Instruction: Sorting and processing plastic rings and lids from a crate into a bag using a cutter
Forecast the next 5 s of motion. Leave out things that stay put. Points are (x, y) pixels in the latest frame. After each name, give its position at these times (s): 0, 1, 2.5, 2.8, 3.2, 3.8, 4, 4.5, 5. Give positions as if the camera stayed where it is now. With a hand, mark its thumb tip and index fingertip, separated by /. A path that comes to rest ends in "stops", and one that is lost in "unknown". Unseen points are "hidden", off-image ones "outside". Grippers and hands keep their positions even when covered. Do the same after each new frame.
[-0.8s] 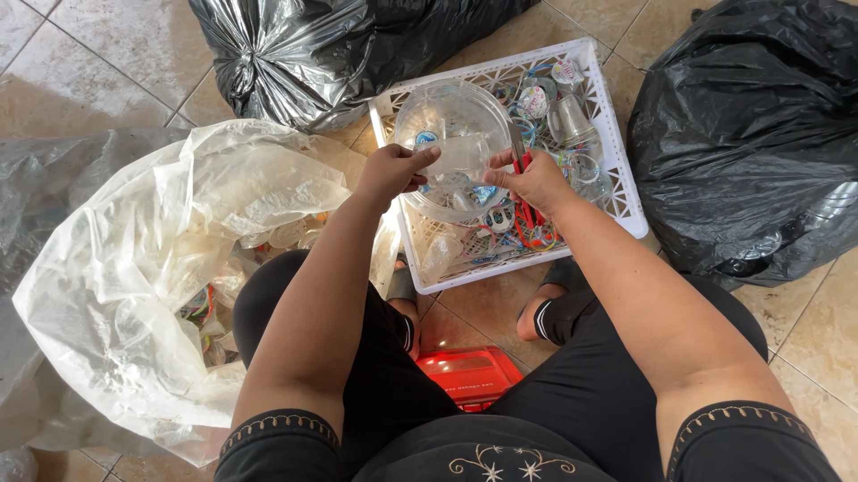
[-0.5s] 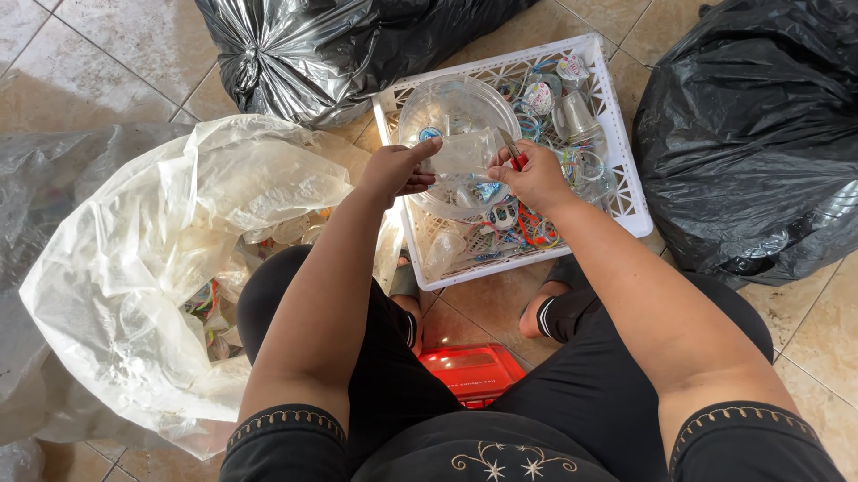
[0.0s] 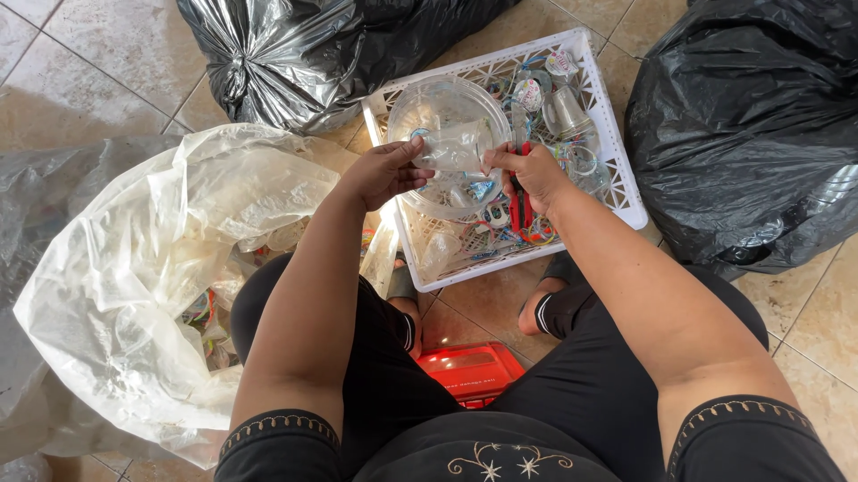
red-handled cutter: (520, 171) (507, 185) (478, 236) (583, 136) (601, 137) (582, 146) (579, 147) (581, 156) (572, 156)
clear plastic cup: (453, 149) (436, 147) (421, 149) (426, 119) (449, 123) (475, 138) (472, 138) (471, 148) (467, 145)
clear plastic cup: (440, 253) (440, 253) (457, 252) (518, 139) (530, 117) (514, 130) (505, 133) (504, 146) (497, 146)
left hand: (421, 138)/(426, 154) (426, 152)/(404, 131) (418, 152)/(387, 136) (412, 119)/(387, 122) (425, 124)/(407, 129) (443, 136)/(439, 141) (444, 138)/(439, 144) (432, 144)/(438, 155) (441, 130)/(441, 146)
right hand: (483, 152)/(493, 156) (483, 195)/(496, 197) (474, 247)/(477, 247) (554, 147)/(561, 150) (564, 133)/(575, 128) (546, 142)/(554, 139) (541, 144)/(549, 141) (538, 175)/(539, 110) (524, 165)/(536, 114)

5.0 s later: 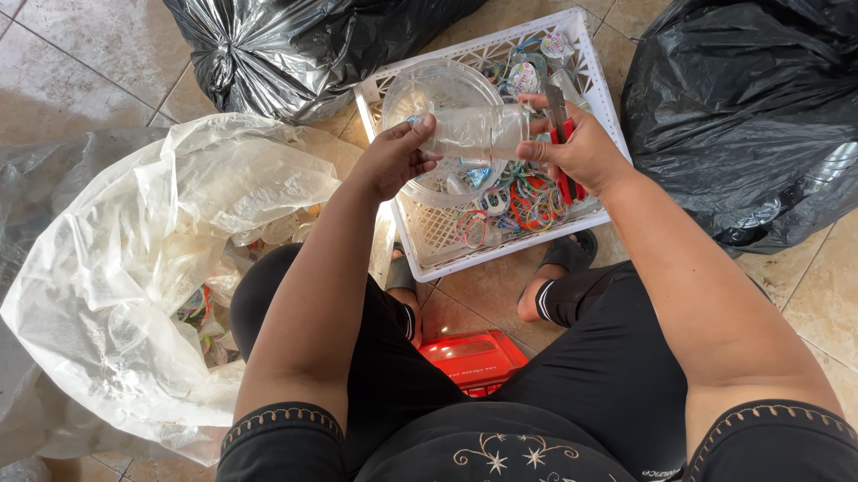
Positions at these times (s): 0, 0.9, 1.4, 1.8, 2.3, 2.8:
red-handled cutter: (563, 142) (518, 166) (530, 157) (536, 152) (533, 150) (530, 147)
clear plastic cup: (459, 133) (438, 130) (460, 110) (473, 113) (481, 123) (482, 113)
clear plastic cup: (488, 133) (459, 135) (476, 122) (476, 128) (484, 138) (486, 129)
left hand: (431, 117)/(432, 134) (470, 144)/(456, 135) (485, 152)/(445, 133) (461, 146)/(448, 132) (476, 166)/(458, 150) (482, 172)/(460, 151)
right hand: (516, 151)/(527, 100) (483, 144)/(500, 134) (491, 137)/(519, 121) (491, 148)/(510, 128) (496, 160)/(510, 141) (503, 165)/(512, 138)

